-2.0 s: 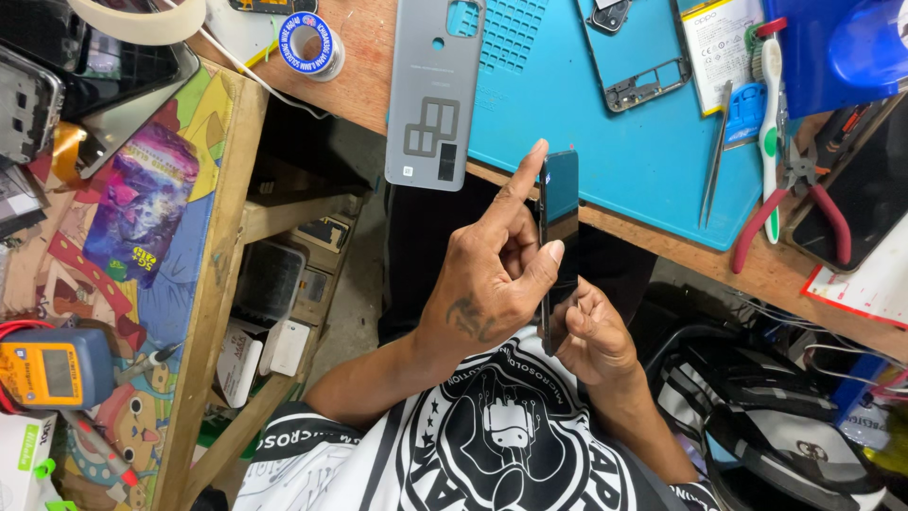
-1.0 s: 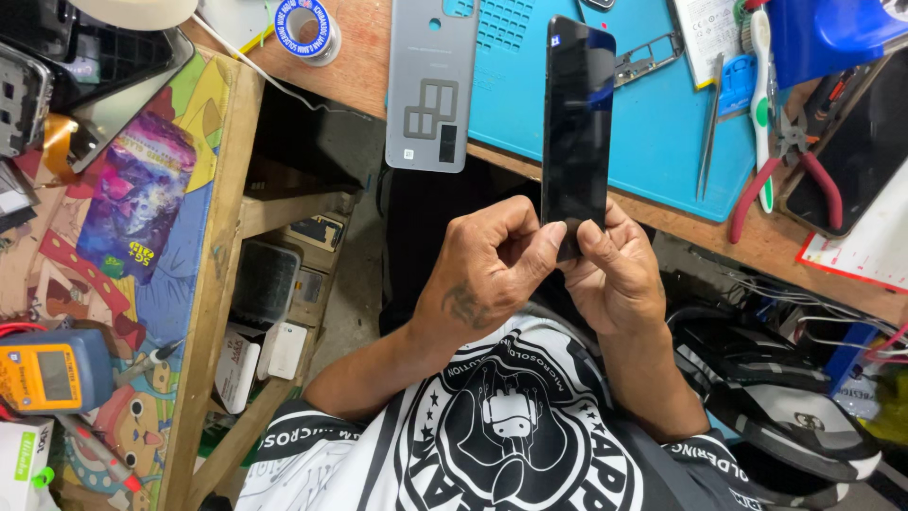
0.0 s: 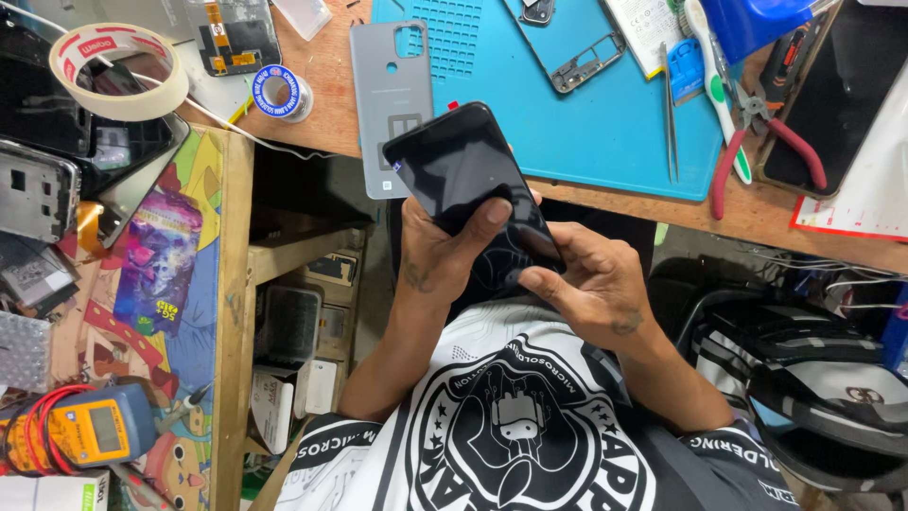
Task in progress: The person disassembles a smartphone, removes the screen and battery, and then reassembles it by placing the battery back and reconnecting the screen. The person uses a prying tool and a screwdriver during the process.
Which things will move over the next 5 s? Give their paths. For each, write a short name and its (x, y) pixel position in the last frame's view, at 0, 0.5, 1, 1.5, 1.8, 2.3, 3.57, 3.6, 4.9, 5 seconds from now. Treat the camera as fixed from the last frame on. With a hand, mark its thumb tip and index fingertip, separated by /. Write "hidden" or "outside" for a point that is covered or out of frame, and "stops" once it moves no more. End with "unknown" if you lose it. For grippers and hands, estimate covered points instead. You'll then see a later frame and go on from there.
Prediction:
opened smartphone with black screen: (480, 199) (468, 205) (477, 207) (475, 191) (474, 187) (501, 206) (528, 208) (529, 208) (556, 204) (557, 203)
left hand: (507, 206)/(508, 174) (505, 213)/(509, 203) (509, 216)/(495, 179) (522, 219)/(465, 142) (434, 182)/(476, 137) (463, 205)/(497, 154) (496, 232)/(532, 172) (497, 232)/(532, 172) (539, 240)/(554, 182) (535, 244)/(552, 183)
right hand: (528, 271)/(521, 228) (542, 252)/(524, 233) (538, 255)/(530, 229) (509, 253)/(515, 222) (499, 282)/(516, 239) (565, 208)/(568, 191) (533, 196)/(533, 186) (534, 197)/(534, 184) (546, 191)/(565, 184) (545, 194)/(586, 171)

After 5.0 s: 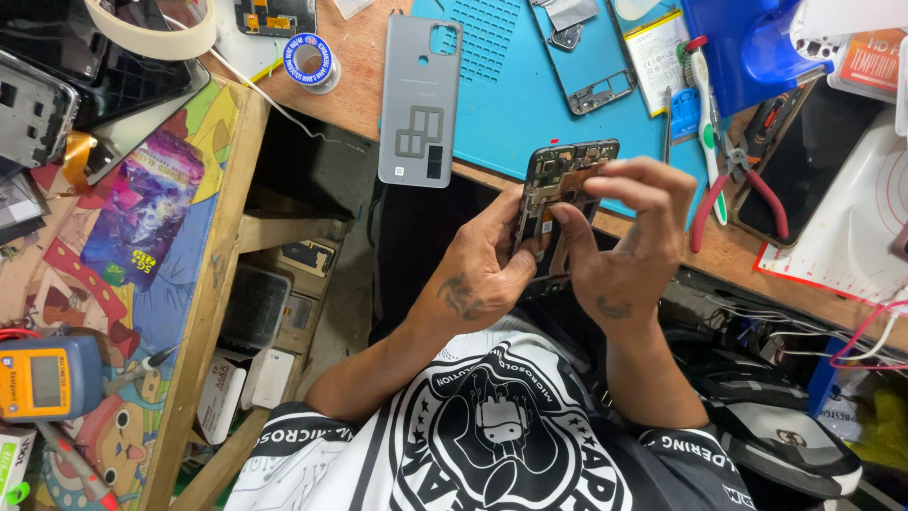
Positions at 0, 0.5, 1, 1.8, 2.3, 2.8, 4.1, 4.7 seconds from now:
opened smartphone with black screen: (560, 213) (562, 212) (558, 215) (550, 218) (550, 220) (549, 220) (546, 222) (530, 206)
left hand: (532, 249)/(557, 195) (524, 255)/(555, 206) (544, 225)/(556, 214) (535, 224)/(538, 225) (531, 229)/(540, 223) (531, 226)/(541, 218) (528, 228)/(537, 227) (519, 233)/(523, 164)
right hand: (550, 203)/(593, 185) (555, 213)/(622, 154) (555, 217)/(608, 159) (546, 218)/(594, 163) (546, 222)/(595, 165) (545, 218)/(593, 165) (544, 223)/(591, 168) (546, 226)/(601, 135)

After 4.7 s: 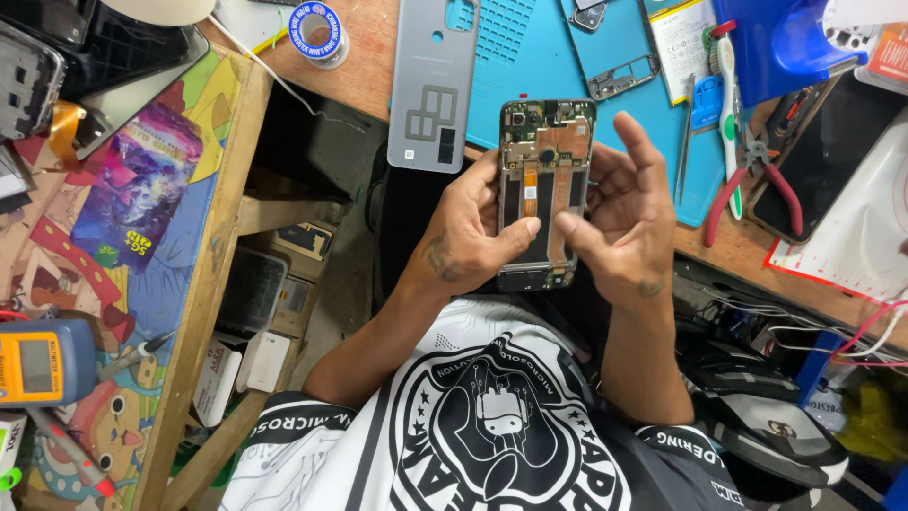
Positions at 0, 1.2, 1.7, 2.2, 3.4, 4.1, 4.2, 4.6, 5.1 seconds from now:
opened smartphone with black screen: (543, 194) (550, 207) (560, 216) (561, 220) (490, 188) stops
white phone battery with yellow edges: (685, 50) (685, 50) (685, 50) (685, 50) (685, 33) (677, 44) (677, 45) (674, 50) (667, 70)
metal tweezers: (685, 139) (685, 139) (685, 139) (685, 139) (685, 139) (685, 139) (685, 139) (685, 139) (672, 155)
blue plastic pry tool: (707, 101) (707, 101) (707, 101) (707, 101) hidden hidden hidden hidden (682, 130)
left hand: (532, 222)/(538, 150) (536, 236)/(549, 185) (545, 243)/(561, 198) (540, 241)/(560, 196) (480, 192)/(491, 170) (479, 194)/(490, 166) (482, 192)/(493, 168) stops
right hand: (559, 216)/(621, 123) (527, 203)/(582, 118) (543, 207)/(559, 155) (549, 210)/(562, 163) (666, 84)/(689, 52) (639, 104)/(664, 62) (646, 106)/(672, 62) (648, 91)/(698, 5) (661, 82)/(672, 40)

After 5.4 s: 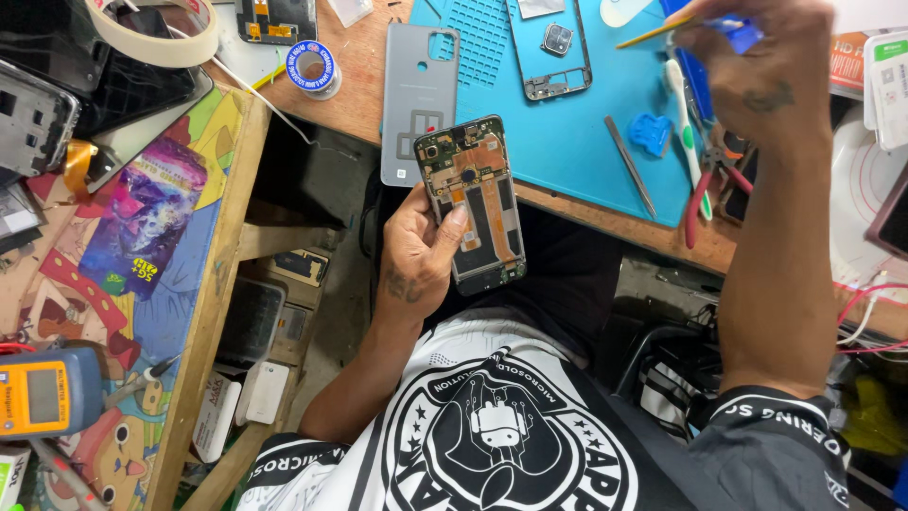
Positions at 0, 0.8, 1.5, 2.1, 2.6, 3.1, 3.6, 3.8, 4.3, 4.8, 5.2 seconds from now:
opened smartphone with black screen: (474, 204) (452, 196) (454, 186) (456, 201) (452, 193) (438, 189) (436, 194) (437, 195) (441, 194) (441, 184) (437, 175)
white phone battery with yellow edges: (664, 31) (561, 158) (546, 149) (552, 148) (552, 148) (551, 150) (551, 140) (557, 127) (543, 133) stops
left hand: (462, 209)/(469, 185) (443, 204)/(447, 175) (445, 197)/(448, 169) (446, 207)/(451, 181) (443, 201)/(446, 171) (430, 199)/(435, 171) (429, 201)/(434, 173) (431, 202)/(437, 174) (435, 203)/(440, 174) (433, 194)/(438, 165) (431, 182)/(439, 154)
right hand: (699, 37)/(688, 25) (545, 194)/(561, 132) (532, 176)/(555, 123) (578, 161)/(596, 134) (598, 143)/(603, 134) (546, 182)/(565, 125) (527, 169)/(552, 137) (552, 146)/(560, 125) (544, 143)/(565, 135) (545, 143)/(578, 120) (539, 131)/(570, 116)

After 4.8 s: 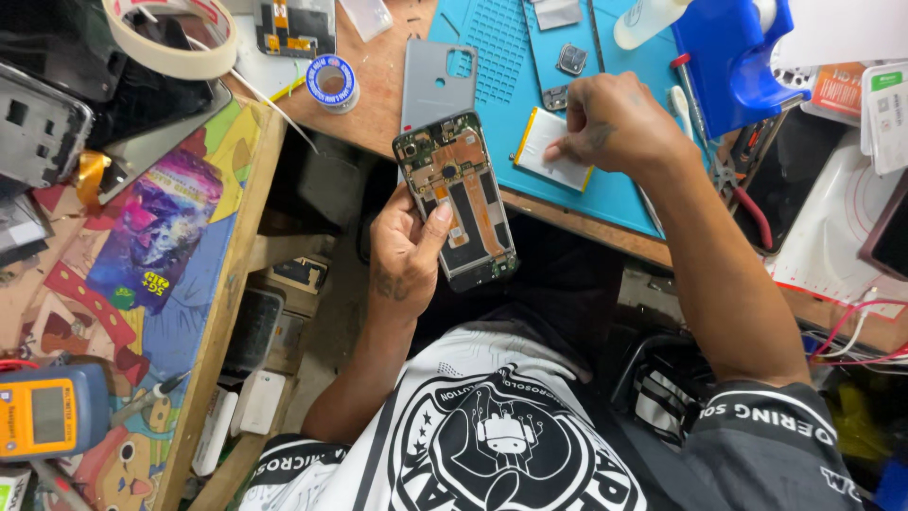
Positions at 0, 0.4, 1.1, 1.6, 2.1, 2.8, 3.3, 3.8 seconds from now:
opened smartphone with black screen: (458, 200) (455, 191) (455, 64) (446, 81) (440, 82) stops
left hand: (447, 208)/(451, 180) (446, 197)/(453, 169) (443, 41)/(434, 1) (431, 58)/(422, 32) (424, 62)/(400, 22) outside unknown
right hand: (552, 158)/(585, 136) (547, 146)/(577, 132) (541, 147)/(572, 133) (696, 179)/(710, 170) (679, 203)/(696, 194) (608, 224)/(619, 209) (603, 222)/(612, 207) (598, 195)/(607, 170)

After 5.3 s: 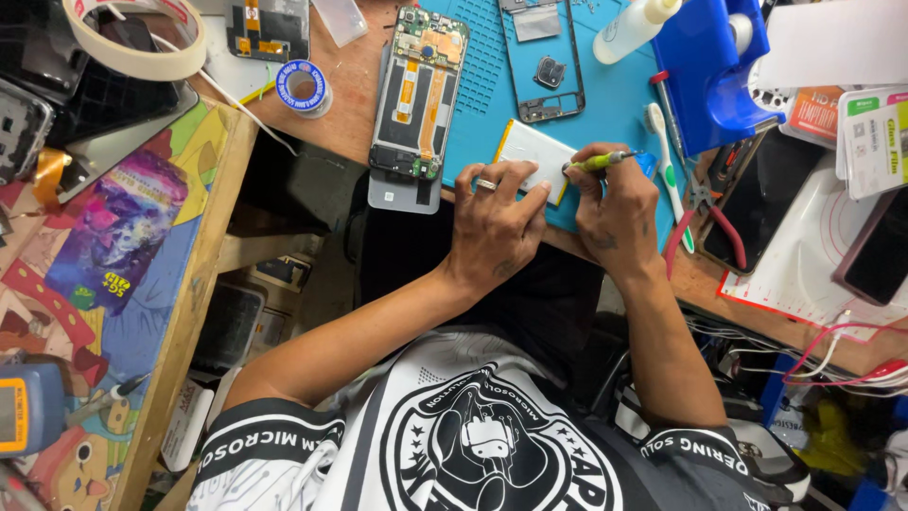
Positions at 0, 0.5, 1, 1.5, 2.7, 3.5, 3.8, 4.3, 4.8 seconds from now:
green-handled precision tool: (599, 162) (595, 148) (566, 160) (574, 159) (534, 148) (526, 152) (534, 155) (585, 129) (543, 139)
left hand: (541, 207)/(546, 188) (534, 214)/(539, 195) (541, 211)/(541, 193) (541, 208)/(550, 181) (546, 205)/(541, 189) (550, 207)/(533, 203) (546, 205)/(536, 196) (546, 200)/(555, 173) (545, 194)/(540, 182)
right hand: (574, 167)/(584, 160) (566, 157)/(578, 145) (542, 167)/(547, 156) (551, 168)/(557, 160) (523, 159)/(524, 151) (512, 165)/(514, 158) (516, 171)/(522, 162) (558, 141)/(567, 128) (524, 152)/(529, 143)

